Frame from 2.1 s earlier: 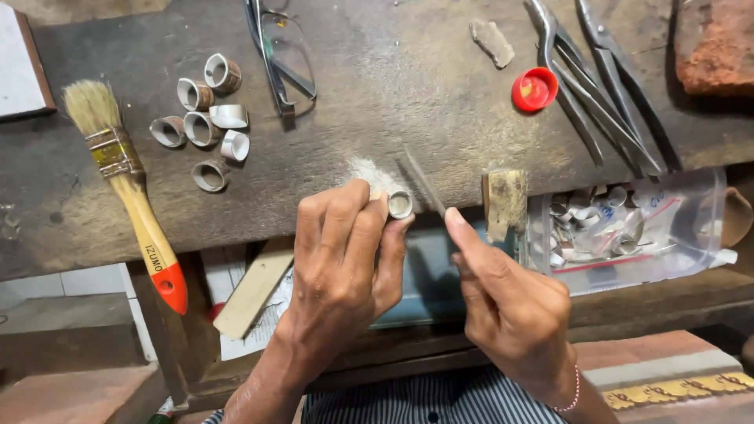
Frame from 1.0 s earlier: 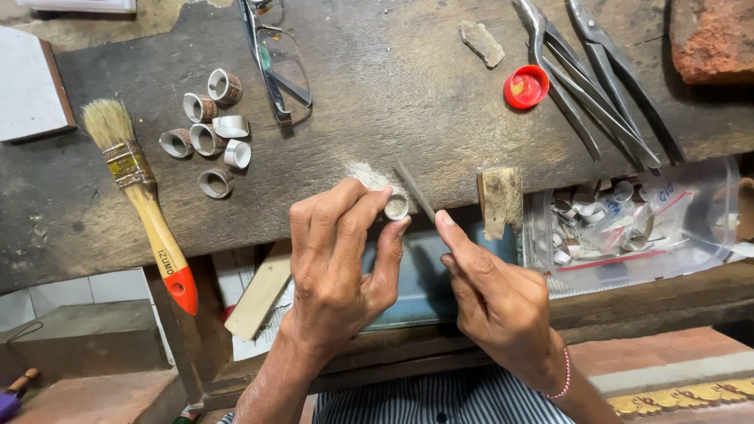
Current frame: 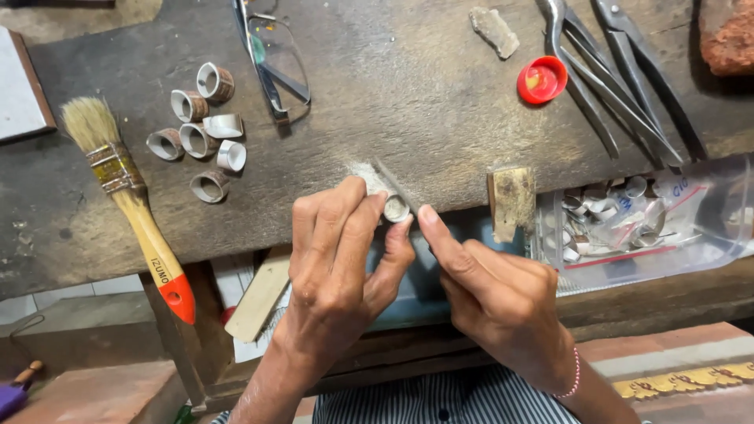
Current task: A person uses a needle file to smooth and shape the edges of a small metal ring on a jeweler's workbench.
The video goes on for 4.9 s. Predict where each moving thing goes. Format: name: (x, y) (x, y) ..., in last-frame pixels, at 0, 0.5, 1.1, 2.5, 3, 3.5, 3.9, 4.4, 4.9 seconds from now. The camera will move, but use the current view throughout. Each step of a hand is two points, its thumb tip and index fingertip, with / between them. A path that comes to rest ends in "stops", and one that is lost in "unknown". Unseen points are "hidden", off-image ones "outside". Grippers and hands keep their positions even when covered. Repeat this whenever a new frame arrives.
small silver ring: (396, 208) (399, 212) (398, 212) (393, 208) (394, 210) (394, 209) (389, 212) (388, 210) (380, 218)
metal needle file: (401, 190) (410, 206) (405, 202) (397, 188) (401, 202) (390, 178) (400, 206) (387, 177) (398, 202)
left hand: (401, 215)/(382, 197) (401, 214)/(386, 201) (400, 214)/(385, 197) (396, 212)/(381, 197) (398, 216)/(383, 200) (398, 216)/(382, 198) (394, 219)/(378, 199) (394, 219)/(375, 200) (382, 227)/(371, 219)
right hand: (441, 257)/(424, 218) (459, 268)/(435, 238) (451, 264)/(429, 230) (444, 254)/(421, 220) (452, 269)/(429, 238) (440, 251)/(418, 214) (449, 274)/(428, 239) (437, 244)/(415, 212) (442, 268)/(425, 236)

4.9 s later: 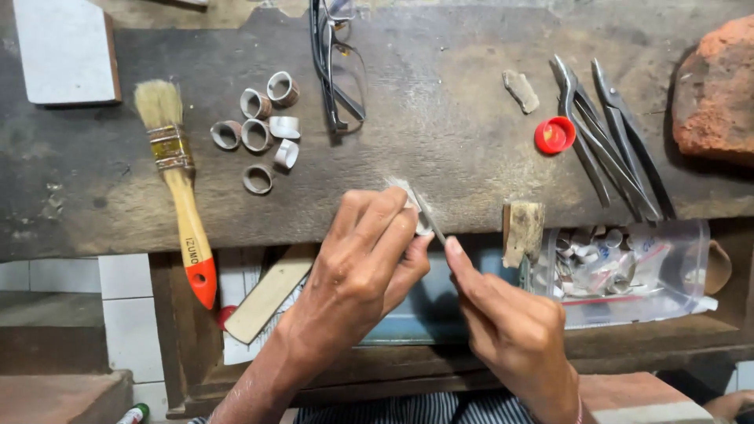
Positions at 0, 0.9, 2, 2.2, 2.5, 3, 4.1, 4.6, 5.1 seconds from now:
metal needle file: (429, 217) (452, 210) (445, 214) (440, 222) (432, 219) (431, 224) (434, 228) (428, 211) (428, 208)
right hand: (461, 283)/(452, 249) (474, 283)/(474, 244) (467, 287)/(470, 249) (464, 287)/(463, 252) (462, 283)/(457, 248) (466, 288)/(458, 254) (466, 292)/(458, 258) (458, 270)/(451, 238) (454, 266)/(451, 234)

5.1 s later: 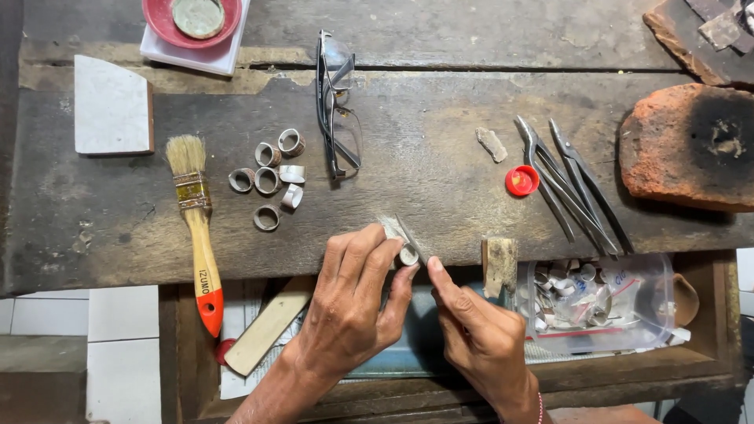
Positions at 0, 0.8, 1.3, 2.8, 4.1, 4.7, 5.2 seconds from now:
left hand: (410, 263)/(402, 245) (410, 265)/(402, 242) (411, 264)/(401, 243) (410, 277)/(405, 256) stops

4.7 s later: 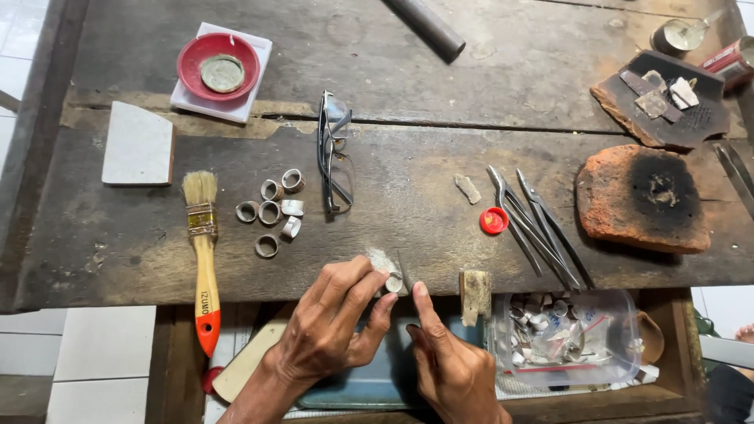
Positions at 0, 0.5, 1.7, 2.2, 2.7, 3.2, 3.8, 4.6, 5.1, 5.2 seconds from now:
left hand: (391, 298)/(386, 275) (393, 302)/(386, 275) (450, 422)/outside (385, 303)/(381, 289) (376, 290)/(370, 276) (377, 290)/(373, 276) (384, 297)/(380, 275) (389, 299)/(382, 275) stops

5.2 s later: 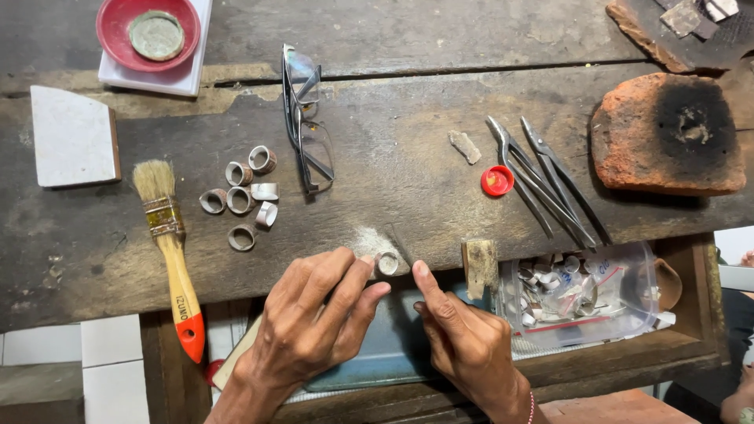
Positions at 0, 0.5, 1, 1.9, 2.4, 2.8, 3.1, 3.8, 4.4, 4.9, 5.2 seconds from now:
metal needle file: (403, 250) (407, 249) (409, 256) (411, 256) (407, 264) (399, 252) (402, 254) (390, 245) (386, 242) (390, 255) (387, 255)
left hand: (384, 290)/(371, 260) (398, 288)/(373, 262) (395, 280)/(378, 254) (396, 282)/(383, 256) (393, 277)/(381, 257) (393, 274)/(380, 262) (392, 273)/(379, 265) (390, 272)/(377, 268) (385, 272)/(378, 274) (385, 269)/(373, 277) (385, 268)/(371, 279)
right hand: (423, 303)/(421, 270) (437, 304)/(430, 276) (436, 307)/(431, 282) (435, 312)/(433, 281) (434, 325)/(429, 291) (436, 304)/(419, 278) (436, 309)/(419, 279) (431, 301)/(408, 271) (433, 298)/(407, 268) (437, 313)/(407, 283) (436, 311)/(405, 282)

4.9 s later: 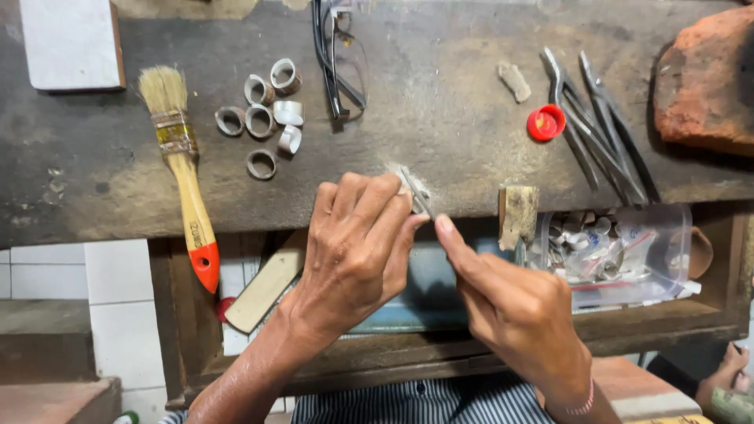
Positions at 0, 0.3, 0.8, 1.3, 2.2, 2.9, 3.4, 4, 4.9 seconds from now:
small silver ring: (417, 204) (417, 203) (417, 202) (419, 205) (419, 203) (421, 203) (419, 204) (419, 204) (449, 234)
metal needle file: (419, 197) (417, 196) (417, 194) (415, 179) (422, 181) (423, 190) (429, 204) (425, 197) (463, 195)
left hand: (418, 208)/(404, 216) (418, 207)/(402, 218) (415, 207)/(401, 215) (417, 208)/(402, 219) (414, 208)/(401, 219) (418, 210)/(404, 214) (417, 207)/(404, 213) (419, 208)/(402, 214) (440, 255)/(438, 223)
right hand: (466, 261)/(438, 227) (464, 260)/(436, 225) (461, 270)/(439, 230) (461, 246)/(438, 209) (464, 249)/(438, 212) (458, 253)/(441, 218) (459, 277)/(450, 239) (455, 275)/(446, 233) (486, 251)/(471, 225)

